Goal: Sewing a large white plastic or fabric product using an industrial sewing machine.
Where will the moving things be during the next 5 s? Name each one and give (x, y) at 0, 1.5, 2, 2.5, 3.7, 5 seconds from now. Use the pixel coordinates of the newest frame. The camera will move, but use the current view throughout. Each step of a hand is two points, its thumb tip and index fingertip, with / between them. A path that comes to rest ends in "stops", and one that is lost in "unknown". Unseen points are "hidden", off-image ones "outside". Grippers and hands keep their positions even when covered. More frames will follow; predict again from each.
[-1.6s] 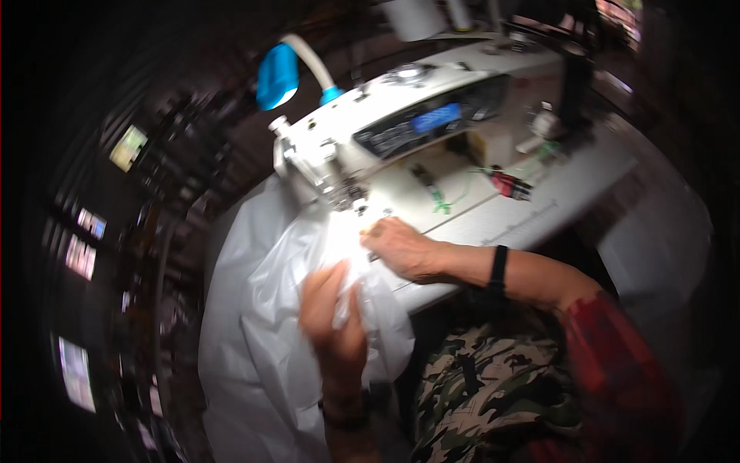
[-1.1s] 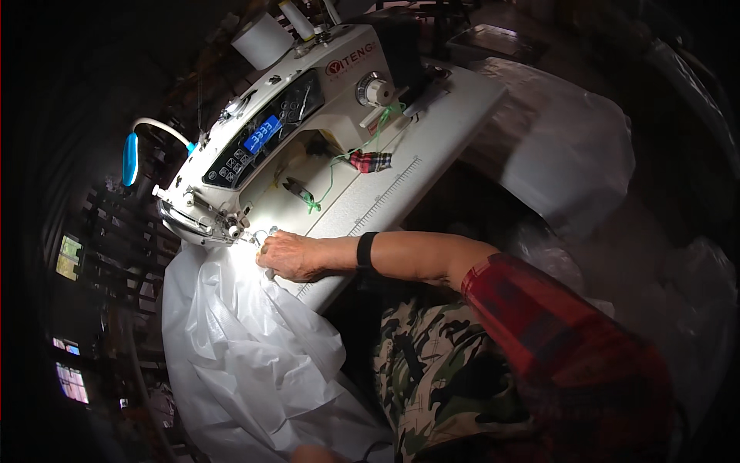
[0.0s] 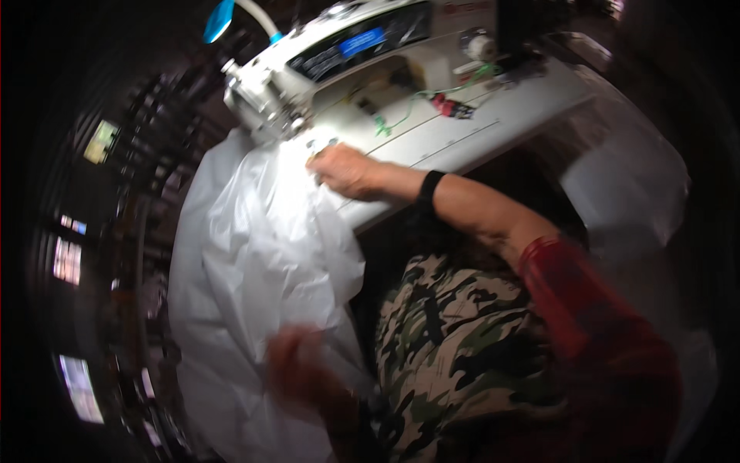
large white woven plastic sheet: (264, 278) (271, 294) (265, 294) (264, 314) (257, 331) (256, 335)
left hand: (314, 322)/(311, 313) (360, 292)/(351, 292) (364, 319)/(356, 308) (364, 292)/(358, 291) (326, 298)/(314, 288) (318, 295)/(320, 295)
right hand: (322, 177)/(317, 172) (420, 266)/(417, 253) (405, 286)/(395, 275) (394, 296)/(382, 285) (327, 256)/(329, 247) (339, 277)/(339, 271)

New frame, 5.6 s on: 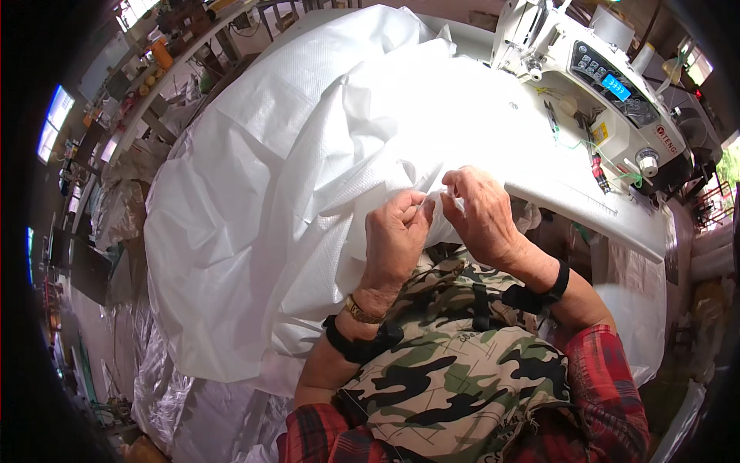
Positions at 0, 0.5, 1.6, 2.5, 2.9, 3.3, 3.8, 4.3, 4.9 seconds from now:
large white woven plastic sheet: (306, 183) (308, 188) (303, 191) (313, 184) (313, 184) (323, 185) (319, 186) (318, 190) (328, 141)
left hand: (432, 202)/(428, 206) (432, 209)/(428, 205) (420, 195)/(419, 199) (420, 195)/(425, 207) (432, 206)/(435, 200) (453, 213)/(453, 204) (449, 233)/(453, 230) (456, 236)/(444, 246) (428, 129)/(413, 141)
right hand: (447, 199)/(450, 185) (454, 212)/(443, 189) (447, 205)/(419, 175) (434, 191)/(439, 186) (486, 217)/(501, 182) (492, 246)/(503, 241) (464, 243)/(468, 232) (454, 261)/(451, 241) (409, 172)/(401, 168)

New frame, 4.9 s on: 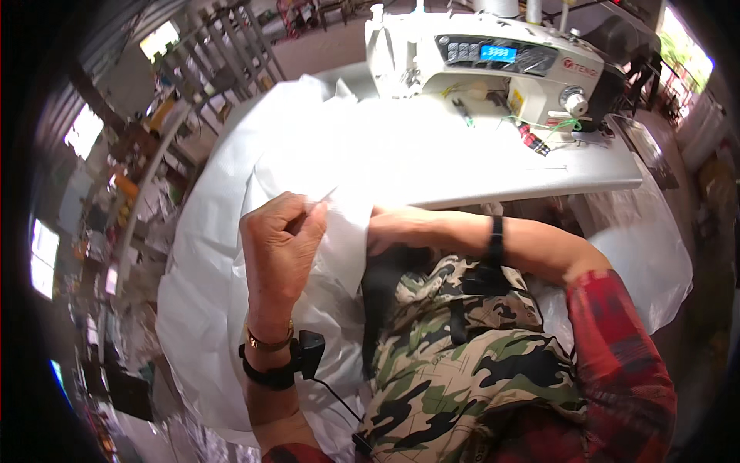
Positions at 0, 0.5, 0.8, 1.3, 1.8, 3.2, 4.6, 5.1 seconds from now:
large white woven plastic sheet: (266, 237) (282, 243) (281, 266) (286, 275) (285, 277) (282, 294) (280, 296) (280, 278)
left hand: (322, 203)/(316, 218) (393, 291)/(391, 290) (397, 297)/(395, 297) (435, 332)/(435, 320) (393, 287)/(410, 278) (392, 289)/(400, 291) (391, 289)/(404, 290) (397, 286)/(384, 260)
right hand: (345, 230)/(344, 227) (378, 277)/(372, 270) (419, 269)/(414, 262) (420, 282)/(411, 277) (424, 283)/(414, 278) (415, 283)/(405, 285) (408, 281)/(398, 278) (408, 284)/(407, 278)

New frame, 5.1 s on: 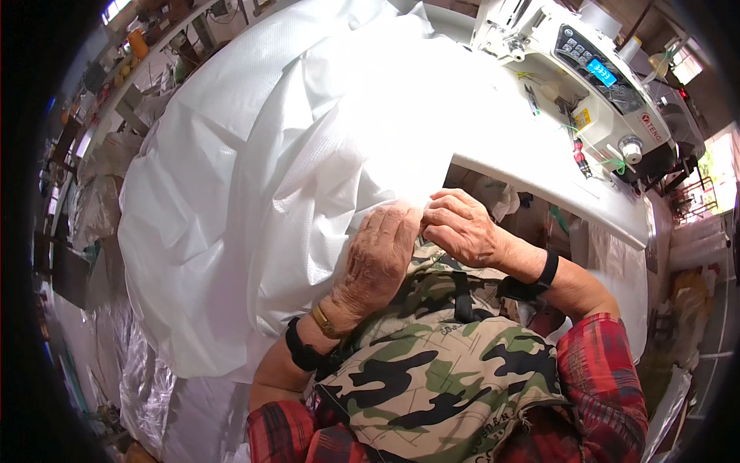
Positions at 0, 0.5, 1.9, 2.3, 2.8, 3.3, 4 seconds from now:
large white woven plastic sheet: (283, 176) (295, 161) (329, 93) (348, 93) (357, 93) (345, 95) (344, 89)
left hand: (417, 235)/(422, 200) (412, 245)/(418, 231) (383, 217)/(386, 218) (395, 235)/(393, 235) (432, 241)/(428, 239) (438, 197)/(441, 189) (438, 174)/(440, 170)
right hand: (427, 237)/(429, 230) (437, 203)/(435, 191) (439, 152)/(451, 134) (446, 126)/(456, 111) (450, 121)/(467, 110) (457, 102)/(467, 97) (443, 202)/(451, 200)

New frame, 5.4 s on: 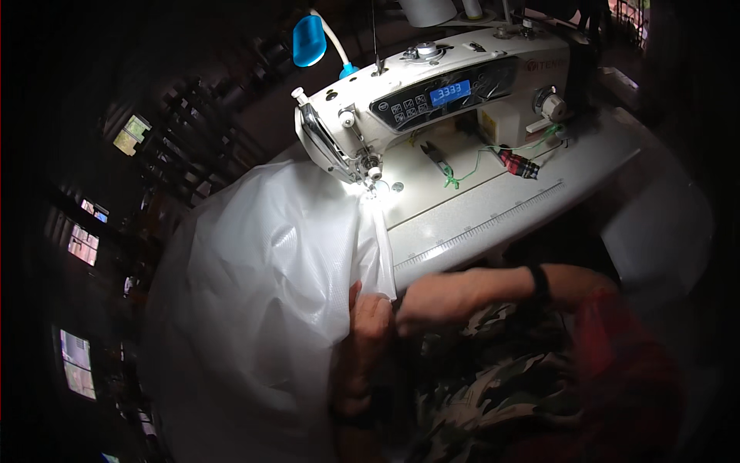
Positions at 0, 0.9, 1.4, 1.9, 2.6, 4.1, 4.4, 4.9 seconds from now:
large white woven plastic sheet: (260, 301) (276, 320) (275, 308) (276, 289) (284, 290) (292, 294) (285, 291) (274, 296)
left hand: (387, 304)/(389, 309) (413, 304)/(413, 311) (410, 292)/(410, 299) (390, 236)/(387, 238) (404, 285)/(392, 294) (410, 297)/(412, 294) (408, 287)/(408, 290) (389, 250)/(388, 254)
right hand: (402, 322)/(406, 314) (390, 239)/(392, 230) (390, 246)/(394, 225) (390, 223)/(384, 211) (392, 223)/(385, 225) (394, 225)/(390, 231) (396, 225)/(389, 225) (398, 217)/(384, 211)

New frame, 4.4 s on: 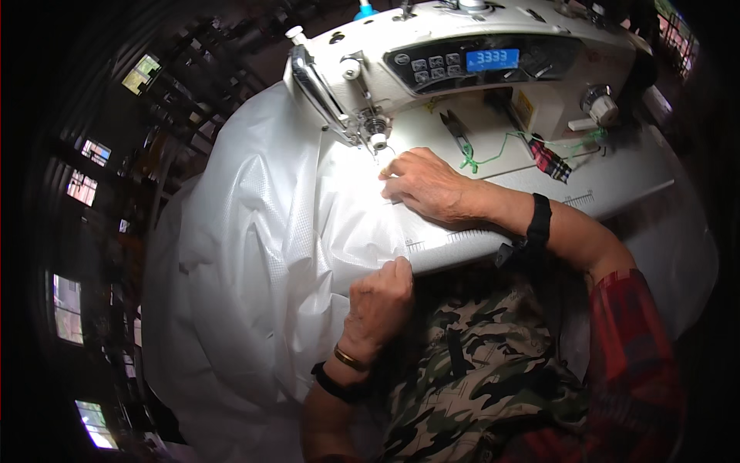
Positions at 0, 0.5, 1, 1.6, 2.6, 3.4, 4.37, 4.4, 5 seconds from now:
large white woven plastic sheet: (264, 260) (253, 262) (248, 260) (246, 250) (246, 275) (237, 278) (239, 267) stops
thread snips with green string: (458, 134) (458, 134) (458, 134) (458, 134) hidden (424, 166) (375, 177) (373, 176) (387, 171)
left hand: (401, 273)/(400, 277) (386, 228)/(384, 232) (383, 217)/(378, 223) (380, 219)/(377, 225) (365, 209)/(365, 210) (323, 215)/(322, 202) (325, 222)/(325, 209) stops
right hand: (398, 200)/(391, 198) (402, 191)/(388, 182) (397, 168)/(391, 156) (393, 136)/(394, 140) (407, 142)/(410, 133) (447, 171)/(450, 165) (374, 187)/(390, 177) (373, 186)/(388, 175) (407, 178)/(409, 176)

